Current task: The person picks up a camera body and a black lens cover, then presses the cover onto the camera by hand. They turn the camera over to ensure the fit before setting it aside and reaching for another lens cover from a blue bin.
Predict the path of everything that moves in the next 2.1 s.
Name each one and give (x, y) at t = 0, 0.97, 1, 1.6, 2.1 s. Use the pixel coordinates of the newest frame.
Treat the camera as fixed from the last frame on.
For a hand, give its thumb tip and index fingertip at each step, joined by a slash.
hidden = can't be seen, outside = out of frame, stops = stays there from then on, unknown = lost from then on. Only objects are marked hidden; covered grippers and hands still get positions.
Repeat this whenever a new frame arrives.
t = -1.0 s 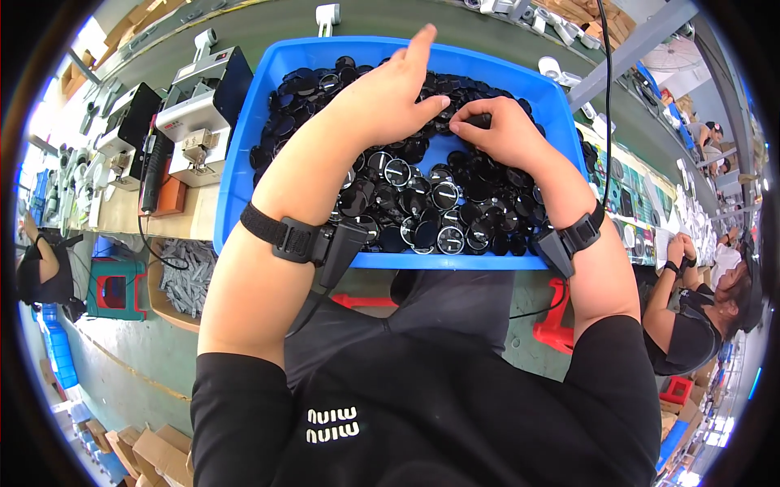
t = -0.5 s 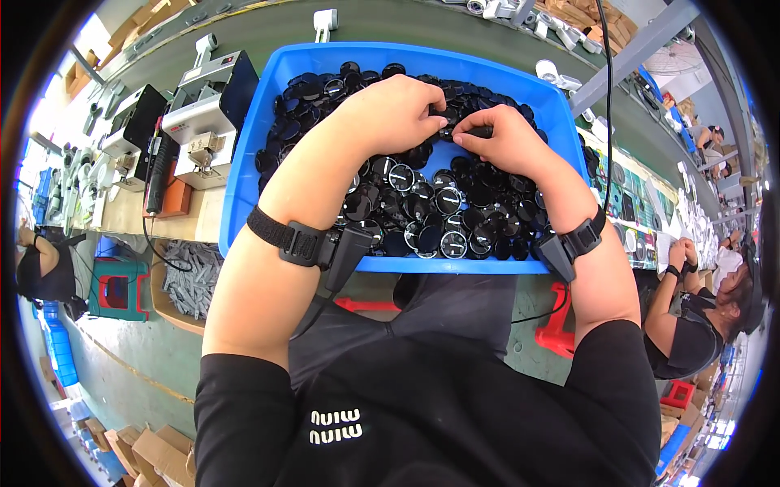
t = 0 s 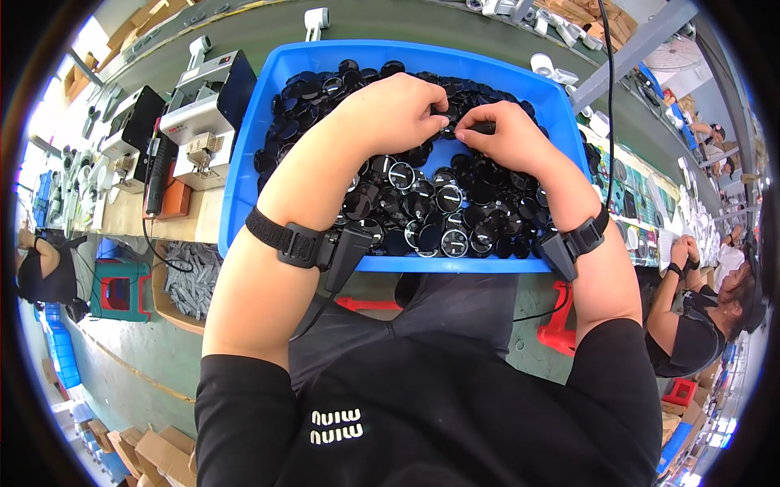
black round lens cover: hidden (453, 129) (453, 130) (473, 137) (486, 139)
right hand: (461, 137)/(461, 134) (462, 137)/(462, 135) (462, 137)/(461, 135) (470, 136)/(476, 140) (483, 147)/(481, 138)

